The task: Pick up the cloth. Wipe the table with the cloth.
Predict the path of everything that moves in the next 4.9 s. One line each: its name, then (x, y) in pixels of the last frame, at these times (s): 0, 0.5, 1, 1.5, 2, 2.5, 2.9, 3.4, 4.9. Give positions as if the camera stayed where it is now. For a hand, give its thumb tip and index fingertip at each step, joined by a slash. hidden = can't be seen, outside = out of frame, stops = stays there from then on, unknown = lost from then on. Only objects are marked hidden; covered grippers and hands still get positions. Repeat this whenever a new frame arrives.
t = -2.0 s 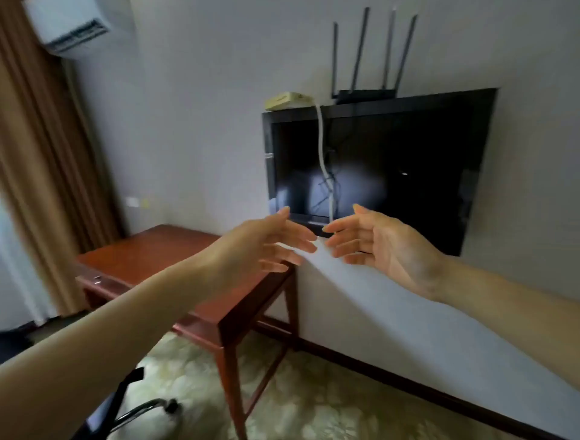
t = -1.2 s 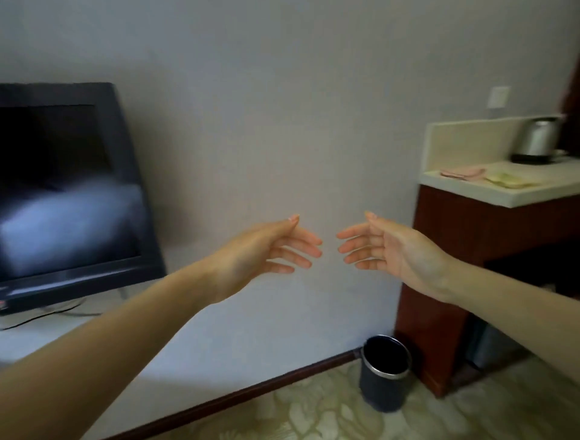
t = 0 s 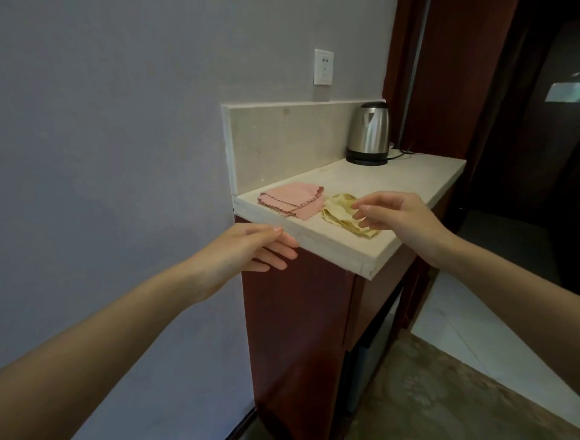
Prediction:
yellow cloth: (349, 215) (349, 215) (358, 210) (243, 258) hidden hidden hidden hidden hidden
left hand: (279, 226)/(298, 245) (330, 206)/(326, 202) (344, 221)/(327, 196) (226, 265)/(216, 255) unknown
right hand: (360, 205)/(349, 206) (339, 192)/(336, 183) (344, 200)/(337, 181) (208, 257)/(197, 225) unknown

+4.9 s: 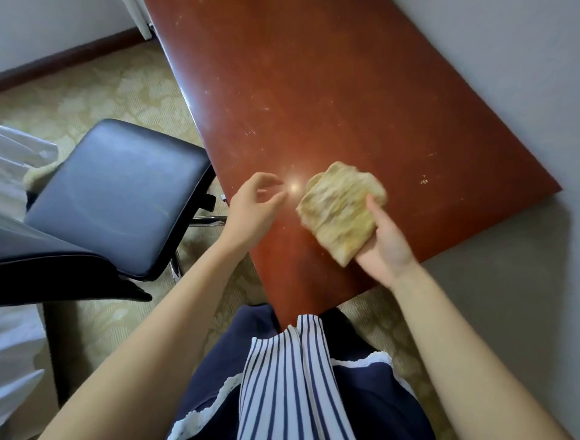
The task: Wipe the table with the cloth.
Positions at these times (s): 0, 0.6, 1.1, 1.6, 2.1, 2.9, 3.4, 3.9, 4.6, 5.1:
yellow cloth: (340, 210) (306, 230) (357, 230) (284, 204) (307, 268) (342, 213) (421, 238) (452, 171) (434, 230) (530, 169)
left hand: (282, 195)/(279, 184) (271, 263)/(260, 242) (253, 286)/(249, 242) (243, 288)/(244, 255) (246, 275)/(239, 253) (295, 260)/(275, 227) (340, 249)/(330, 212) (340, 254)/(322, 215) (347, 255)/(325, 219) (347, 255)/(325, 218)
right hand: (371, 188)/(345, 188) (284, 263)/(286, 246) (360, 263)/(346, 240) (260, 234)/(257, 215) (325, 296)/(307, 287) (331, 245)/(326, 215) (436, 269)/(419, 241) (421, 180)/(426, 163) (436, 262)/(426, 236) (506, 174)/(515, 170)

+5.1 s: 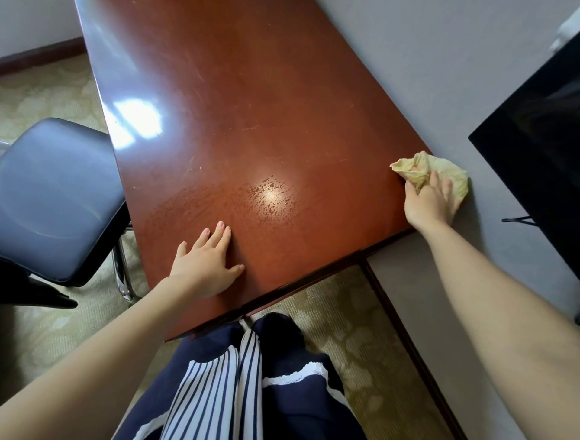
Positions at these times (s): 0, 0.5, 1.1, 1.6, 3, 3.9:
yellow cloth: (433, 177) (346, 217) (389, 206) (420, 187) (297, 190) (258, 272)
left hand: (243, 260)/(227, 221) (244, 261)/(227, 221) (239, 260)/(227, 222) (239, 263)/(226, 224) (178, 274)/(146, 256) (143, 296)/(150, 270)
right hand: (410, 182)/(424, 178) (313, 237)/(322, 237) (383, 232)/(394, 204) (391, 184)/(402, 183) (279, 204)/(283, 189) (270, 294)/(255, 276)

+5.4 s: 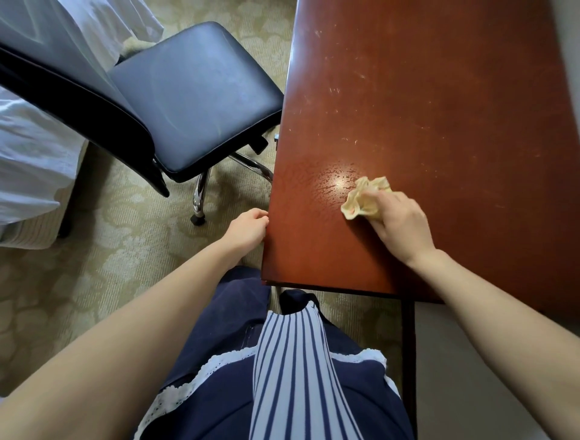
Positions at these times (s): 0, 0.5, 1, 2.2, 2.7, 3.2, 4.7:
yellow cloth: (366, 200) (331, 217) (353, 222) (484, 235) (409, 227) (528, 222) outside
left hand: (263, 218)/(273, 216) (285, 220)/(277, 189) (296, 251)/(295, 193) (353, 249)/(368, 193) (383, 227)/(404, 164) (376, 238)/(405, 177) (379, 237)/(408, 175)
right hand: (368, 217)/(366, 198) (307, 229)/(307, 207) (353, 237)/(351, 221) (477, 239)/(479, 227) (396, 237)/(397, 221) (521, 225)/(523, 213) outside

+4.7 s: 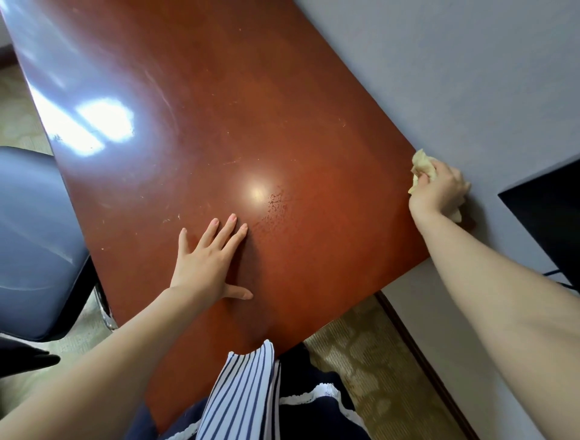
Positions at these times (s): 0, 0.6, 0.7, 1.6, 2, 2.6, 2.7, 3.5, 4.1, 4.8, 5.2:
yellow cloth: (431, 180) (281, 218) (284, 236) (286, 169) (208, 254) (280, 209) (277, 182) (178, 266) (209, 215) (106, 237) (163, 308)
left hand: (255, 293)/(244, 218) (253, 293)/(242, 218) (254, 293)/(242, 217) (196, 301)/(145, 239) (180, 308)/(96, 277) (181, 308)/(99, 276) (182, 308)/(99, 277) (182, 308)/(99, 277) (165, 333)/(106, 273) (156, 338)/(102, 276) (153, 332)/(93, 297)
right hand: (426, 173)/(428, 161) (276, 235)/(267, 218) (277, 253)/(267, 237) (277, 176)/(273, 166) (211, 271)/(195, 263) (288, 221)/(271, 208) (281, 192)/(271, 180) (185, 282)/(162, 276) (222, 221)/(201, 213) (121, 248)/(101, 246) (180, 317)/(155, 324)

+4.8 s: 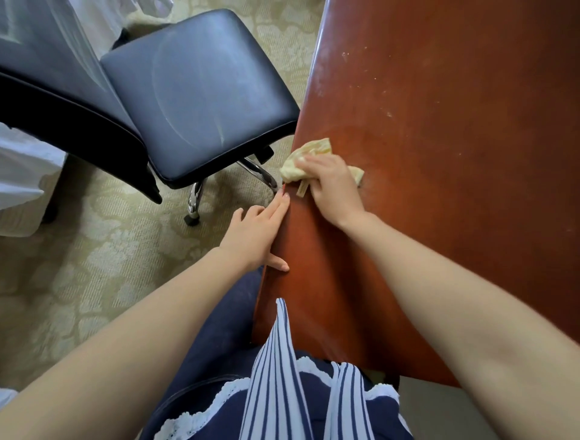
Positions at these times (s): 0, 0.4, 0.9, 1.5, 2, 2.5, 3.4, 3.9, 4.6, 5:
yellow cloth: (313, 164) (315, 255) (308, 161) (296, 220) (330, 278) (410, 170) (355, 255) (482, 248) outside (567, 217)
left hand: (289, 269)/(287, 191) (288, 263)/(265, 199) (285, 251)/(265, 218) (251, 227)/(256, 208) (298, 229)/(299, 190) (324, 232)/(308, 162) (324, 241)/(325, 167) (398, 230)/(418, 164) (453, 244)/(475, 174) (453, 243)/(465, 175)
right hand: (316, 182)/(302, 167) (321, 272)/(302, 261) (320, 172)/(302, 158) (299, 239)/(283, 222) (340, 285)/(322, 278) (412, 181)/(405, 163) (361, 274)/(346, 256) (480, 268)/(483, 240) outside (553, 222)/(556, 204)

